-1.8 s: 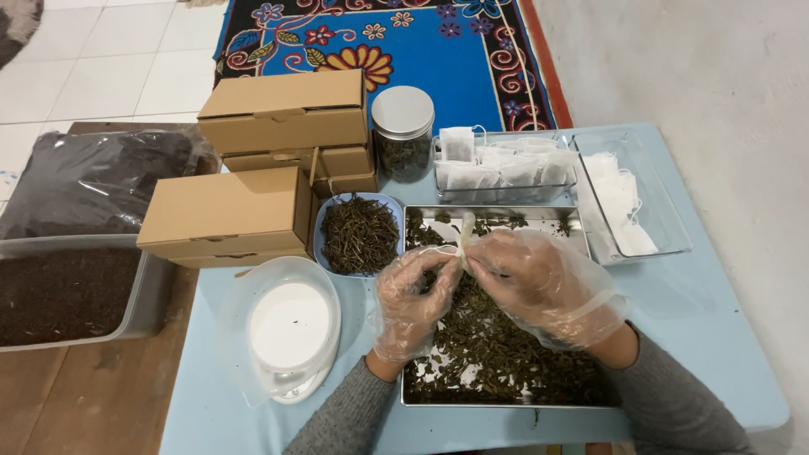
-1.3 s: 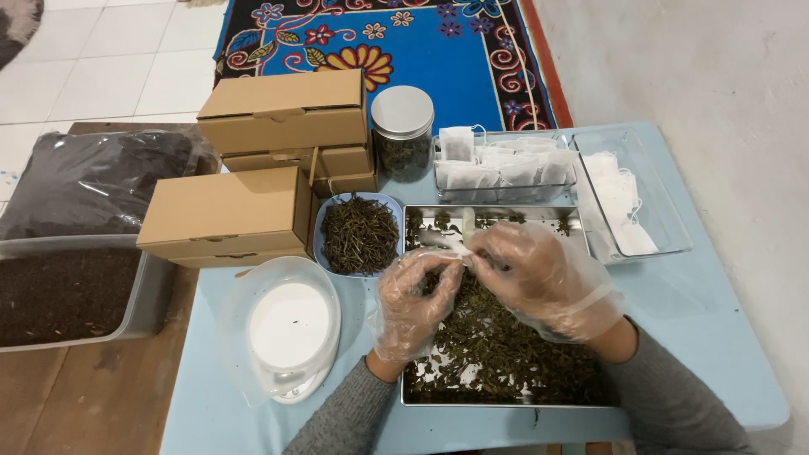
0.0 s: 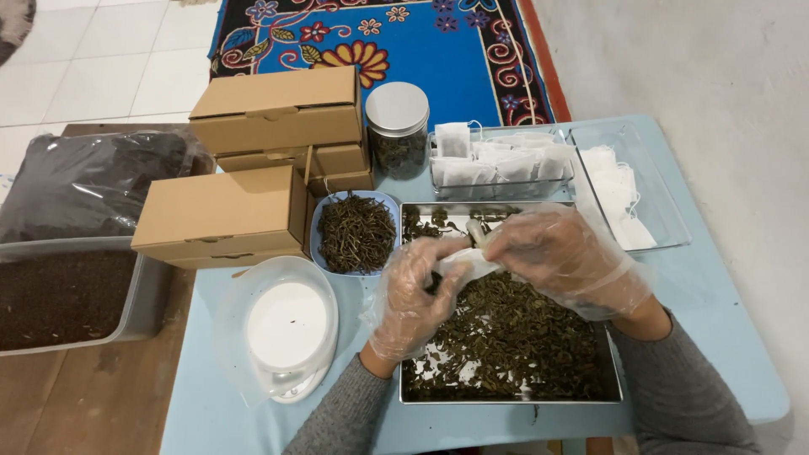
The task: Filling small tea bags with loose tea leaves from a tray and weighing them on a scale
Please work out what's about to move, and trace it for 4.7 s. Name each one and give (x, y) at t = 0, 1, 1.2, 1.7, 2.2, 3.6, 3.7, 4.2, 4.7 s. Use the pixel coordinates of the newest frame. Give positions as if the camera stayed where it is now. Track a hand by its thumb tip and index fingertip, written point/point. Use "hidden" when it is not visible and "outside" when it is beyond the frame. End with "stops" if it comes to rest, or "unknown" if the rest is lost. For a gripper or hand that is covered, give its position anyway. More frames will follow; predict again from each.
left hand: (467, 267)/(464, 256) (471, 275)/(467, 267) (474, 278)/(472, 269) (494, 286)/(469, 256) (468, 275)/(474, 266) (473, 265)/(460, 266) (473, 264)/(460, 266) stops
right hand: (493, 246)/(488, 251) (484, 249)/(475, 251) (484, 259)/(478, 264) (478, 261)/(479, 264) (479, 268)/(477, 267) (499, 258)/(496, 255) (502, 262)/(501, 257) (501, 261)/(500, 258) (502, 244)/(497, 240)

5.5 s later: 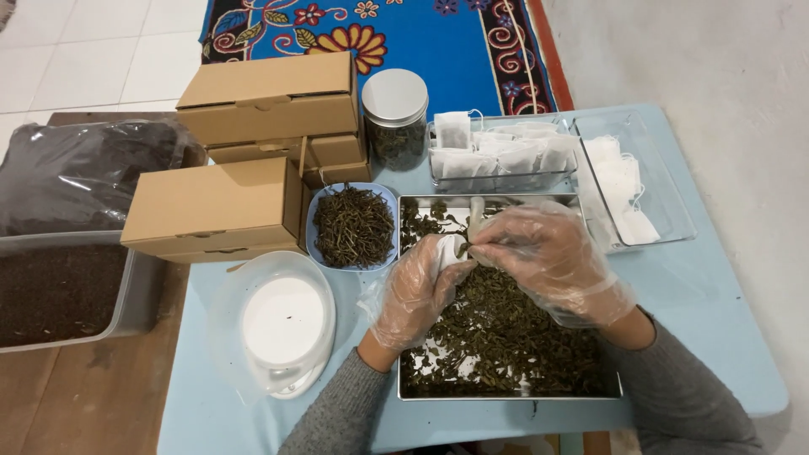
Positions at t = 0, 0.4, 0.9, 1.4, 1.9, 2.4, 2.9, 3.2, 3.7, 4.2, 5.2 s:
small white tea bag: (451, 252) (450, 256) (442, 255) (445, 258) (468, 272) (465, 276) (465, 274) (465, 263) (463, 258) (456, 255) (457, 254)
left hand: (464, 258)/(455, 257) (463, 260)/(461, 257) (452, 258)/(451, 253) (462, 267)/(454, 252) (461, 255)/(462, 261) (464, 260)/(463, 268) (461, 257)/(466, 258) (483, 276)/(474, 236) (477, 268)/(467, 251) (471, 264)/(460, 249) (468, 261)/(456, 246)
right hand: (477, 246)/(479, 242) (472, 245)/(471, 241) (461, 260)/(462, 253) (467, 256)/(457, 266) (495, 254)/(482, 269) (492, 275)/(477, 285) (480, 276)/(479, 287) (476, 264)/(469, 265) (518, 210)/(517, 206) (493, 235)/(502, 237) (495, 233)/(491, 233)

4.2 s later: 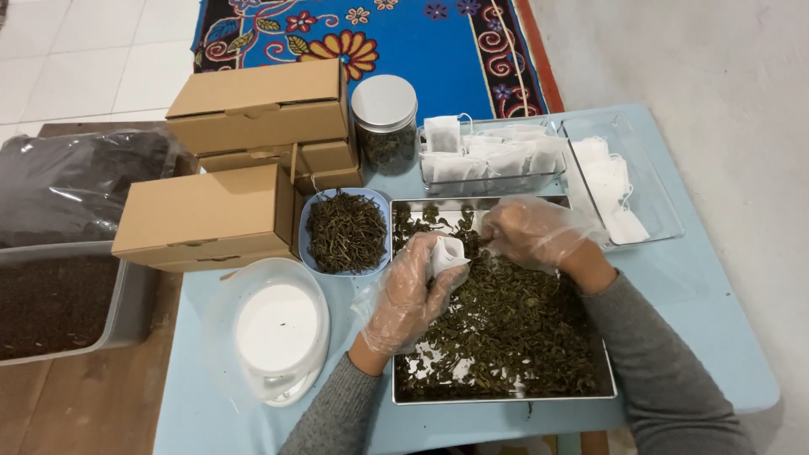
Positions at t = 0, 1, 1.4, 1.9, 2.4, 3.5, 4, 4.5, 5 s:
right hand: (485, 235)/(495, 237) (486, 233)/(482, 233) (476, 250)/(474, 245) (475, 243)/(473, 240) (486, 226)/(489, 230) (524, 222)/(523, 223) (515, 248)/(511, 246) (502, 246)/(490, 235) (501, 242)/(493, 230)

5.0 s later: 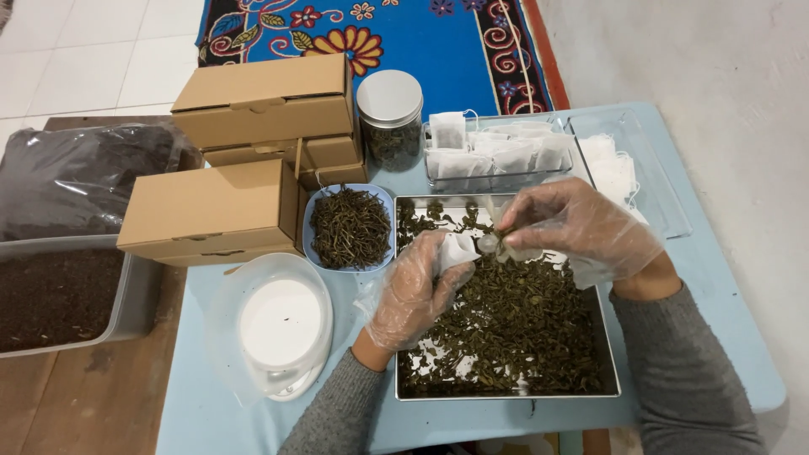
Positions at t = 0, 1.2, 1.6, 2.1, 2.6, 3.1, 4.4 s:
small white tea bag: (458, 250) (459, 251) (455, 251) (454, 250) (452, 246) (452, 248) (459, 267)
right hand: (506, 241)/(499, 229) (494, 239)/(486, 225) (475, 235)/(469, 225) (486, 236)/(475, 231) (489, 232)/(480, 222) (473, 232)/(469, 232) (489, 249)/(459, 260)

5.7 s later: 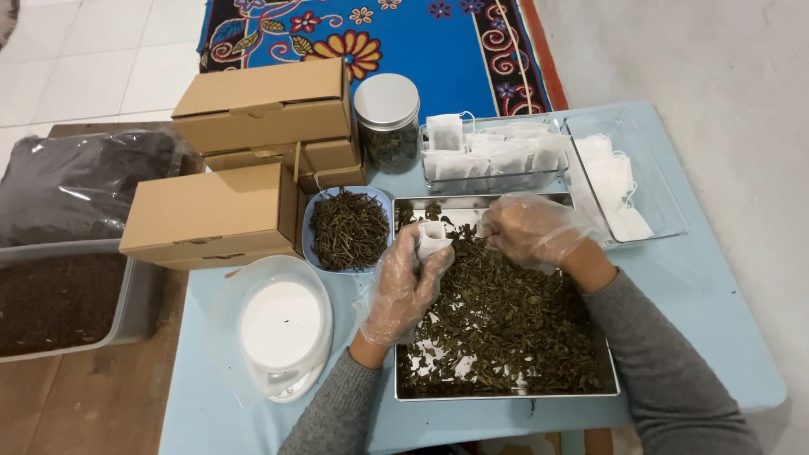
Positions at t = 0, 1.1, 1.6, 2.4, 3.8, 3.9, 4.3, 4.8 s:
small white tea bag: (432, 240) (450, 249) (453, 251) (449, 250) (451, 251) (451, 250) (444, 248) (451, 250)
left hand: (450, 250)/(441, 238) (453, 253)/(449, 243) (461, 259)/(457, 241) (461, 262)/(453, 240) (460, 263)/(455, 234) (459, 262)/(453, 234) (456, 260)/(447, 233) (457, 260)/(458, 238)
right hand: (484, 245)/(489, 248) (487, 232)/(492, 231) (474, 239)/(480, 246) (471, 237)/(473, 231) (470, 236)/(469, 225) (467, 237)/(467, 230) (451, 254)/(457, 248) (460, 248)/(459, 253)

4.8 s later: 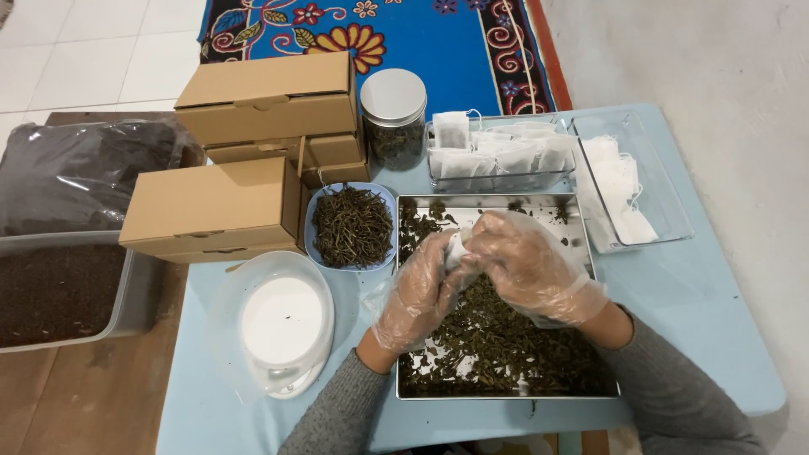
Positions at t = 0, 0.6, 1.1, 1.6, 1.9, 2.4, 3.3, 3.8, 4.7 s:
small white tea bag: (456, 250) (420, 232) (423, 234) (428, 234) (434, 236) (442, 241) (464, 251) stops
left hand: (463, 261)/(464, 239) (444, 242)/(429, 225) (444, 243)/(428, 227) (449, 246)/(432, 225) (455, 245)/(434, 227) (458, 253)/(440, 234) (468, 263)/(461, 249) (471, 266)/(466, 248) (473, 271)/(466, 248)
right hand: (465, 248)/(464, 253) (493, 262)/(493, 243) (489, 225)/(486, 223) (518, 248)/(520, 243) (507, 271)/(516, 250) (529, 279)/(534, 268) (510, 230)/(505, 225) (508, 226)/(490, 223) (498, 229)/(496, 234)

